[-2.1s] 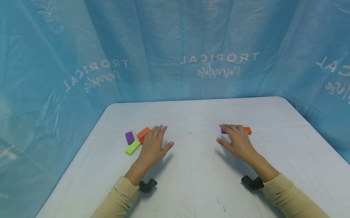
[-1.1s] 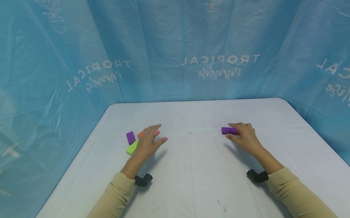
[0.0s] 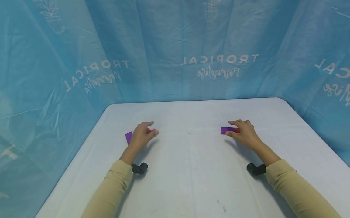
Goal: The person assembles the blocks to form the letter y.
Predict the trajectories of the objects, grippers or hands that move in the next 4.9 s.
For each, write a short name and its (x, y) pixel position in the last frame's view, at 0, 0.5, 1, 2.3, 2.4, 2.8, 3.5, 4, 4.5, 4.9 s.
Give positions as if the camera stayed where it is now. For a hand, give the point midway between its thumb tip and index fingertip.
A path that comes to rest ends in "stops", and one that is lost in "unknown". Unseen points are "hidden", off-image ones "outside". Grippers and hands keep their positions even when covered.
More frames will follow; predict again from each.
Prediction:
small pink block: (155, 131) (155, 131) (155, 131) (155, 132) (155, 131) (158, 130) (166, 132) (177, 134) (185, 138) (189, 140)
long purple block: (229, 130) (229, 130) (229, 130) (229, 131) (229, 131) (227, 130) (221, 130) (218, 132) (215, 134) (213, 135)
left hand: (152, 126) (154, 127) (154, 129) (152, 132) (152, 132) (155, 131) (162, 131) (173, 134) (181, 138) (186, 140)
right hand: (223, 127) (224, 126) (224, 128) (226, 130) (226, 130) (224, 129) (219, 130) (215, 131) (212, 133) (209, 134)

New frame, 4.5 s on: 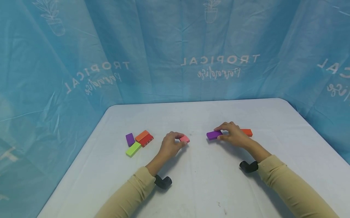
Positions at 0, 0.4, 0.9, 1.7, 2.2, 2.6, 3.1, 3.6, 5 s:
small pink block: (185, 139) (189, 141) (193, 143) (195, 146) stops
long purple block: (214, 135) (212, 136) (209, 138) (206, 141) (205, 141) stops
left hand: (181, 139) (185, 141) (190, 144) (192, 146) stops
right hand: (212, 134) (209, 135) (206, 137) (203, 139) (202, 140) (203, 139) (204, 138) (205, 138) (201, 138)

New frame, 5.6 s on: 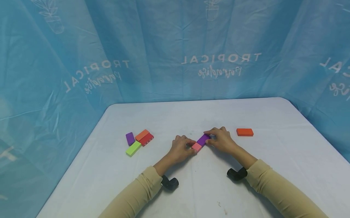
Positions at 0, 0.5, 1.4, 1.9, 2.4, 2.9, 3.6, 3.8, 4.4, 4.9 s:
left hand: (192, 147) (192, 147) (194, 143) (197, 141) stops
right hand: (201, 137) (201, 137) (208, 133) (218, 130) (228, 128) (235, 128) (240, 130) stops

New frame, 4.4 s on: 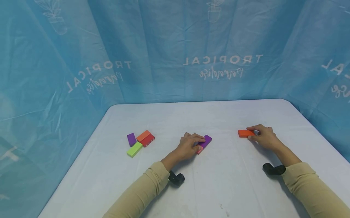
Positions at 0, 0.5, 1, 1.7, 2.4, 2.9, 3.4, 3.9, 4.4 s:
long orange block: (246, 133) (246, 133) (240, 132) (229, 131) (221, 132) (217, 132) stops
right hand: (243, 133) (243, 133) (238, 132) (227, 130) (219, 131) (215, 131) stops

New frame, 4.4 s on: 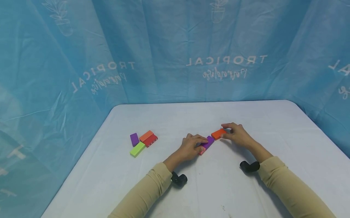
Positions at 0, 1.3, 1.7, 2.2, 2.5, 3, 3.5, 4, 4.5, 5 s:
left hand: (202, 144) (202, 145) (202, 145) (202, 145) (202, 145) (202, 145) (202, 145) (202, 144) (193, 140) (184, 138)
right hand: (218, 131) (217, 132) (216, 131) (214, 131) (214, 131) (213, 131) (214, 129) (212, 130) (208, 134) (205, 137)

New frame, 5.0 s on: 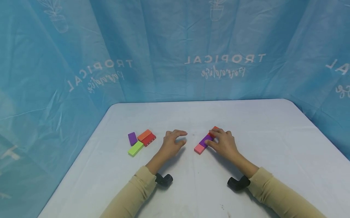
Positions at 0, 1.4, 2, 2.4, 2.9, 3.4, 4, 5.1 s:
lime green block: (136, 148) (136, 148) (136, 148) (136, 148) (135, 148) (135, 148) (142, 143) (168, 137)
left hand: (183, 137) (157, 142) (138, 143) (133, 145) (132, 147) (132, 147) (138, 143) (165, 136)

